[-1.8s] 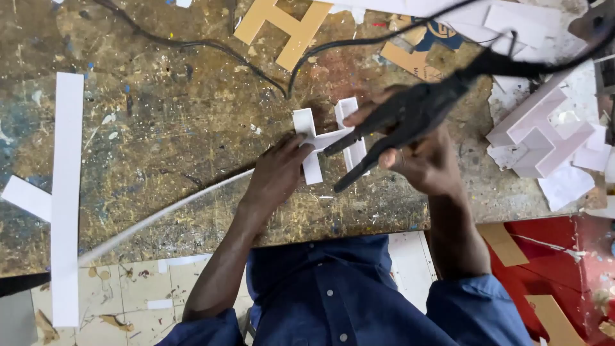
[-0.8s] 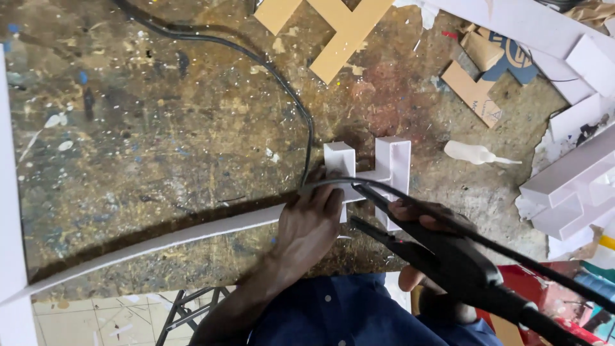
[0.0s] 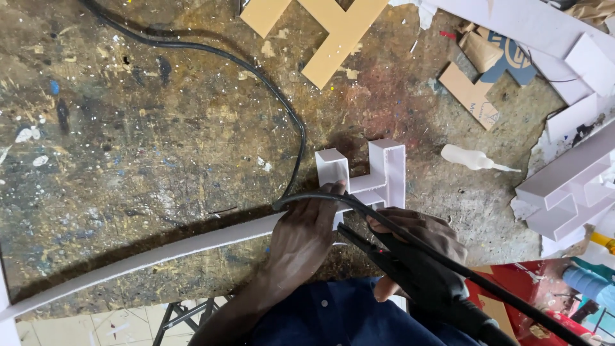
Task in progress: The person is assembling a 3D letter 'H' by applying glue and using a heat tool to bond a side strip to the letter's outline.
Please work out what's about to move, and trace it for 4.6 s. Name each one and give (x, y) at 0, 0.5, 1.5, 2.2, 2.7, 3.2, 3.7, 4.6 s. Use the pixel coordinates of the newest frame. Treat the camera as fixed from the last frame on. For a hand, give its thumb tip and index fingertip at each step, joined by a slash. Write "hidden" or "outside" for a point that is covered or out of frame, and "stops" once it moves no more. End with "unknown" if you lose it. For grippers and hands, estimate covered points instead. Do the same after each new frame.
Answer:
black corded flat iron: (419, 273) (410, 276) (409, 274) (408, 277) (410, 278) (403, 278) (395, 276) (403, 268)
left hand: (316, 213)/(340, 183) (317, 211)/(343, 182) (323, 209)/(344, 183) (330, 208)/(341, 190) (329, 203)/(340, 186) (321, 204)/(340, 191) (328, 213)/(347, 185) (327, 203)/(342, 191)
right hand: (374, 298)/(380, 227) (364, 294)/(380, 235) (364, 299)/(376, 228) (391, 325)/(384, 237) (380, 313)/(373, 231) (397, 309)/(373, 242) (384, 328)/(375, 258) (381, 307)/(396, 232)

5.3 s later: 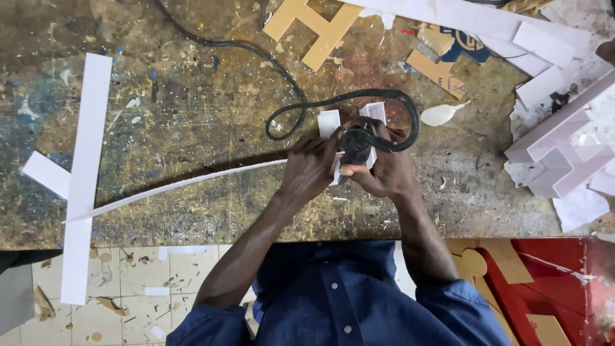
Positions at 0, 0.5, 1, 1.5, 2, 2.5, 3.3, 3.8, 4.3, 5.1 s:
black corded flat iron: (356, 146) (360, 152) (354, 148) (354, 147) (356, 147) (360, 150) (220, 117) (276, 77) stops
white 3D letter H: (344, 132) (340, 130) (345, 128) (350, 132) (351, 136) (351, 142) (361, 139) (353, 147) (361, 159) (365, 156)
long flexible white side strip: (202, 178) (202, 163) (193, 162) (193, 128) (191, 113) (186, 156) (187, 165) (183, 165) (194, 160) (209, 169)
left hand: (341, 150)/(343, 126) (340, 152)/(344, 115) (341, 152)/(340, 110) (338, 153)/(347, 116) (320, 151)/(353, 118) (317, 158)/(326, 152) (326, 159)/(329, 157) (325, 159)/(328, 152) (329, 159)/(333, 156) (337, 158)/(351, 158)
right hand: (341, 166)/(353, 132) (344, 169)/(352, 136) (339, 169)/(351, 136) (341, 172)/(351, 136) (341, 175)/(345, 142) (348, 165)/(355, 140) (242, 137)/(210, 137) (334, 127)/(330, 111) (361, 157)/(358, 149) (358, 156)/(364, 161)

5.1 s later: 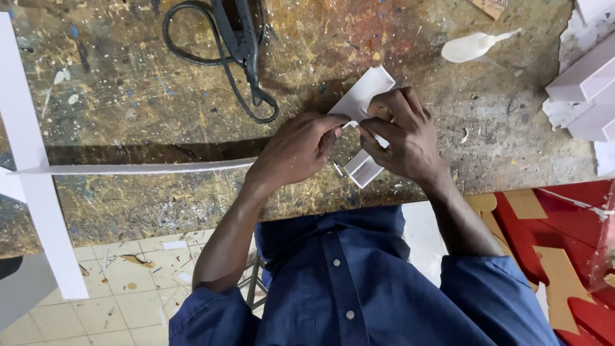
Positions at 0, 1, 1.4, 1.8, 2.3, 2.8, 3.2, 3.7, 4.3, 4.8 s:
long flexible white side strip: (173, 167) (176, 176) (182, 173) (186, 172) (182, 177) (190, 191) (189, 194) (194, 192) (196, 188) (195, 193)
left hand: (333, 131)/(351, 126) (334, 128)/(348, 123) (337, 128)/(351, 122) (335, 130)/(349, 121) (338, 142)/(348, 129) (338, 151)/(352, 133) (334, 156)/(351, 139) (339, 136)/(347, 124) (339, 130)/(348, 125) (332, 143)/(346, 126)

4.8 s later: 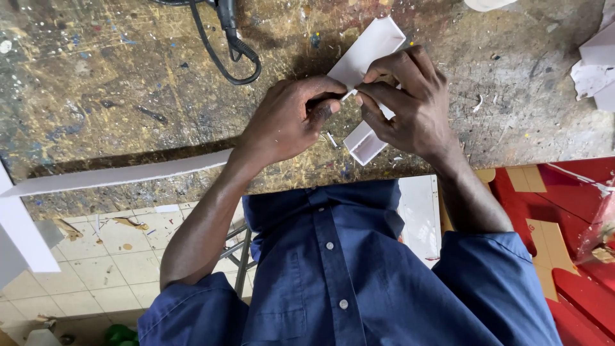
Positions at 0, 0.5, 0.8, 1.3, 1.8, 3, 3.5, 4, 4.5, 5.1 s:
white 3D letter H: (368, 90) (369, 90) (373, 89) (375, 93) (377, 93) (381, 98) (381, 95) (371, 86) (361, 80) (362, 95)
long flexible white side strip: (168, 168) (177, 168) (176, 166) (175, 161) (172, 160) (171, 162) (166, 156) (158, 139) (159, 132) (164, 140)
translucent glue bottle: (488, 4) (488, 4) (488, 4) (488, 4) (488, 4) (488, 4) (447, 6) (372, 10) (361, 9) (340, 37)
left hand: (329, 110)/(346, 90) (337, 105)/(348, 91) (339, 99)/(350, 87) (341, 104)/(353, 84) (329, 107)/(337, 98) (329, 110)/(334, 98) (331, 113)/(337, 98) (332, 107)/(323, 90) (333, 102)/(317, 88) (338, 111)/(315, 89)
right hand: (361, 89)/(360, 87) (363, 89)/(362, 87) (365, 87)/(365, 84) (378, 94)/(364, 75) (379, 96)/(360, 86) (479, 14)/outside (427, 39)/outside (352, 53)/(362, 30) (340, 47)/(357, 27) (323, 77)/(329, 45)

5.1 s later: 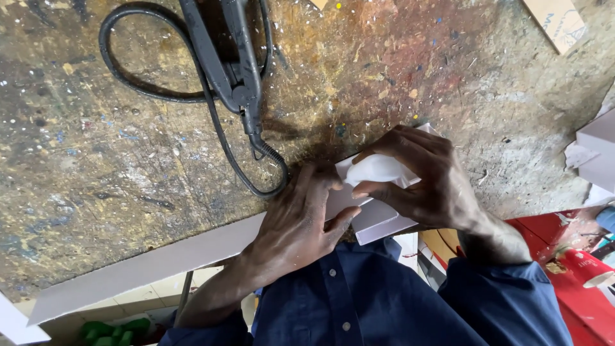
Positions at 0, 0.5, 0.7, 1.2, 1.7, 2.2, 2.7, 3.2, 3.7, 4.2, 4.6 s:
white 3D letter H: (384, 198) (386, 199) (389, 191) (399, 190) (405, 188) (411, 202) (409, 204) (399, 194) stops
long flexible white side strip: (178, 258) (182, 257) (185, 254) (216, 248) (221, 269) (213, 301) (204, 299) (188, 272) (191, 267) (194, 275) (195, 279)
translucent glue bottle: (378, 171) (378, 170) (404, 160) (425, 157) (543, 141) (525, 129) (527, 134) stops
left hand: (359, 209)/(336, 185) (357, 211)/(334, 185) (358, 209)/(335, 187) (361, 206)/(342, 193) (358, 208)/(337, 191) (358, 210)/(340, 204) (354, 215)/(347, 205) (322, 205)/(332, 203) (321, 214)/(336, 201) (330, 218)/(336, 212) (330, 217)/(337, 214)
right hand: (352, 194)/(359, 162) (353, 193)/(362, 162) (370, 176)/(389, 149) (397, 173)/(408, 144) (551, 154)/(556, 127) (498, 130)/(540, 119) (424, 209)/(425, 205) (389, 195)/(381, 192) (393, 197)/(378, 195) stops

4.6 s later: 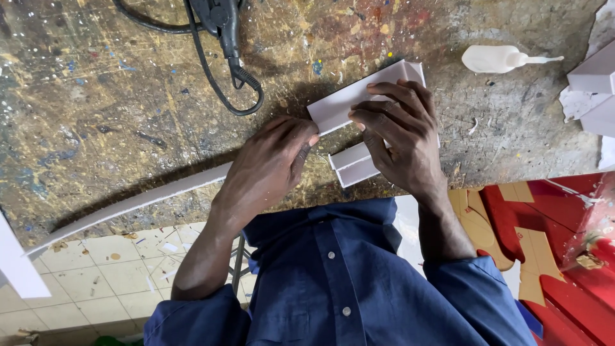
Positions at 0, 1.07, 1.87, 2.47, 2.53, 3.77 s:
long flexible white side strip: (171, 188) (172, 194) (173, 191) (180, 194) (180, 195) (185, 199)
left hand: (305, 144)/(312, 142) (308, 136)/(311, 143) (311, 139)/(312, 146) (303, 158)/(313, 144) (303, 158)/(313, 144) (295, 148)/(315, 130)
right hand: (363, 119)/(350, 121) (363, 118)/(352, 120) (358, 104)/(350, 108) (358, 109)/(353, 109) (358, 108)/(353, 108) (365, 111)/(351, 106)

